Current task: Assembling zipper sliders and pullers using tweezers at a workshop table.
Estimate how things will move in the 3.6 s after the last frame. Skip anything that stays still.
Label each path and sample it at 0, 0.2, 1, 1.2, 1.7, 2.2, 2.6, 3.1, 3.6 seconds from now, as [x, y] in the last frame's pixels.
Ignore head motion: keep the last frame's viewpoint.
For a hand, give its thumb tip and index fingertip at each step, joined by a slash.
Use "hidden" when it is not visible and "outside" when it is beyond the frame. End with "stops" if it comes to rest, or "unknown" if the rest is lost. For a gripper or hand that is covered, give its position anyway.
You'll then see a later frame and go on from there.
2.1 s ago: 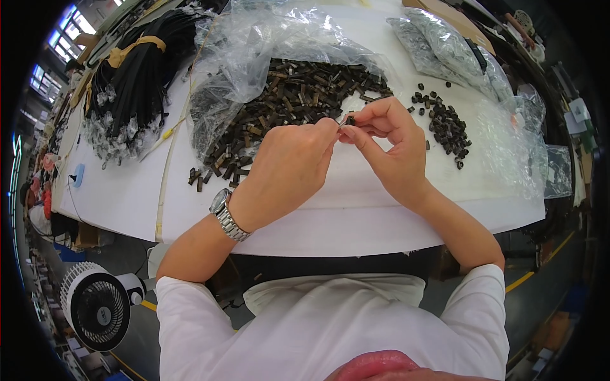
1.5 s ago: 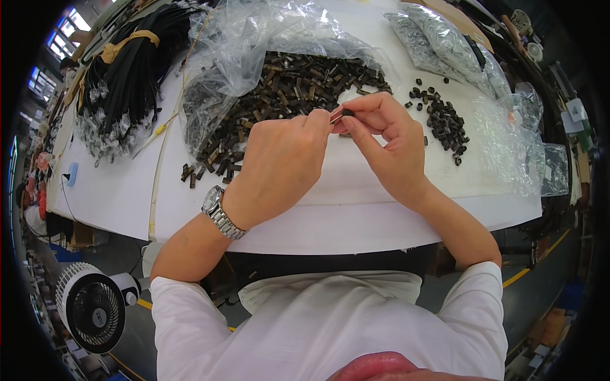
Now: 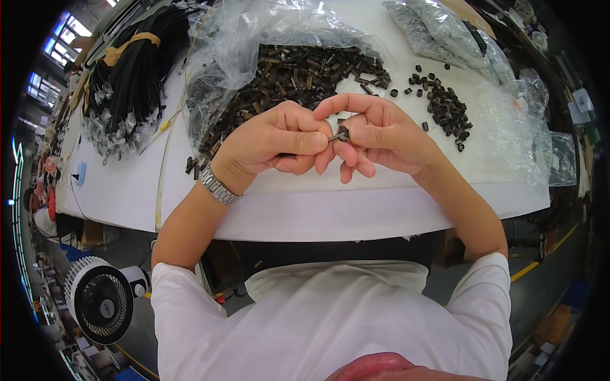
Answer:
metal tweezers with yellow end: [333, 138] [330, 111] [332, 109] [333, 108] [336, 108] [335, 109] [323, 118] [309, 129] [297, 139]
small dark loop piece: [343, 134] [340, 106] [345, 104] [347, 104] [351, 104] [349, 105] [346, 108] [345, 111] [344, 118]
left hand: [329, 135]/[316, 167] [329, 119]/[321, 138] [324, 121]/[318, 112] [324, 123]/[320, 108] [324, 126]/[323, 106] [322, 130]/[325, 106] [311, 140]/[329, 106] [311, 139]/[329, 104] [313, 143]/[328, 113]
right hand: [355, 125]/[321, 116] [352, 103]/[338, 104] [351, 115]/[347, 104] [350, 114]/[350, 106] [352, 116]/[355, 105] [351, 115]/[352, 109] [352, 116]/[352, 112] [347, 117]/[349, 113] [348, 123]/[352, 124]

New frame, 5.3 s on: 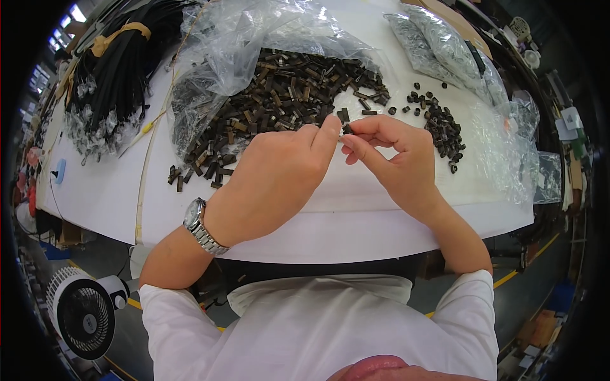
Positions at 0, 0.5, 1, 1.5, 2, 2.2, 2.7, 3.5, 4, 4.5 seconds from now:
metal tweezers with yellow end: [340, 135] [283, 149] [338, 149] [344, 135] [343, 131] [338, 139] [340, 140] [325, 101] [327, 108] [328, 109]
small dark loop piece: [347, 129] [337, 142] [351, 149] [352, 134] [354, 130] [350, 137] [348, 135] hidden hidden hidden
small dark bendable strip piece: [342, 135] [342, 135] [342, 135] [342, 135] [342, 135] [342, 135] [342, 135] [342, 135] [336, 141] [326, 128]
left hand: [313, 152]/[334, 119] [305, 158]/[327, 131] [324, 154]/[334, 156] [320, 137]/[335, 129] [319, 133]/[338, 126] [332, 137]/[330, 154] [342, 141]/[330, 163] [325, 106]/[325, 129] [329, 117]/[333, 128] [451, 343]/[451, 327]
right hand: [349, 138]/[351, 131] [347, 147]/[342, 137] [355, 147]/[343, 142] [357, 142]/[349, 130] [358, 135]/[353, 118] [358, 145]/[355, 136] [343, 150]/[348, 149] [421, 117]/[422, 106] [337, 142]/[341, 134] [334, 125]/[335, 123]

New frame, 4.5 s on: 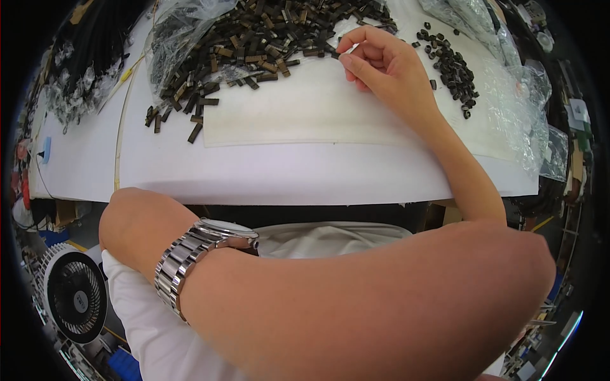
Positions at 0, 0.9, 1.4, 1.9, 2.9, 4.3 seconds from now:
metal tweezers with yellow end: [341, 35] [343, 39] [341, 47] [336, 47] [337, 55] [335, 43]
small dark bendable strip piece: [337, 55] [377, 46] [373, 62] [364, 52] hidden [373, 70]
left hand: [476, 322]/[475, 301] [355, 51]/[349, 57] [354, 62]/[347, 68] [341, 50]/[329, 54] [333, 54]/[335, 49] [358, 68]/[347, 64]
right hand: [345, 56]/[346, 55] [380, 38]/[367, 48] [366, 48]/[361, 58] [352, 48]/[358, 60] [361, 47]/[351, 52] [368, 78]/[364, 78]

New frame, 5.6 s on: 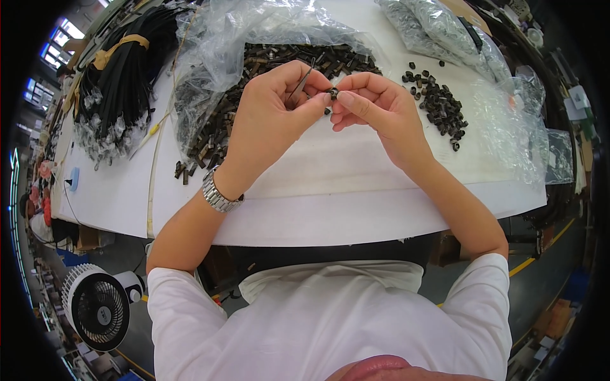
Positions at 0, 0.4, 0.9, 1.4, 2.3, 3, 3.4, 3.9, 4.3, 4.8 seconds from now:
metal tweezers with yellow end: [298, 87] [301, 87] [323, 98] [325, 97] [328, 101] [328, 112] [333, 124] [319, 102] [329, 107] [276, 123]
small dark bendable strip piece: [334, 92] [334, 94] [339, 89] [339, 92] [333, 99] [335, 110] [338, 124] [336, 96] [335, 105] [332, 108]
left hand: [326, 95]/[323, 89] [319, 98]/[322, 89] [314, 104]/[317, 89] [314, 108]/[317, 92] [315, 117]/[318, 105] [318, 111]/[315, 115] [331, 124]/[320, 142] [312, 110]/[317, 105] [311, 122]/[323, 103] [305, 120]/[323, 100]
right hand: [346, 93]/[337, 92] [350, 93]/[340, 101] [351, 88]/[343, 92] [347, 93]/[343, 95] [336, 106]/[337, 97] [342, 112]/[336, 111] [344, 120]/[333, 122] [345, 95]/[344, 93] [340, 113]/[343, 111] [335, 115]/[343, 107]

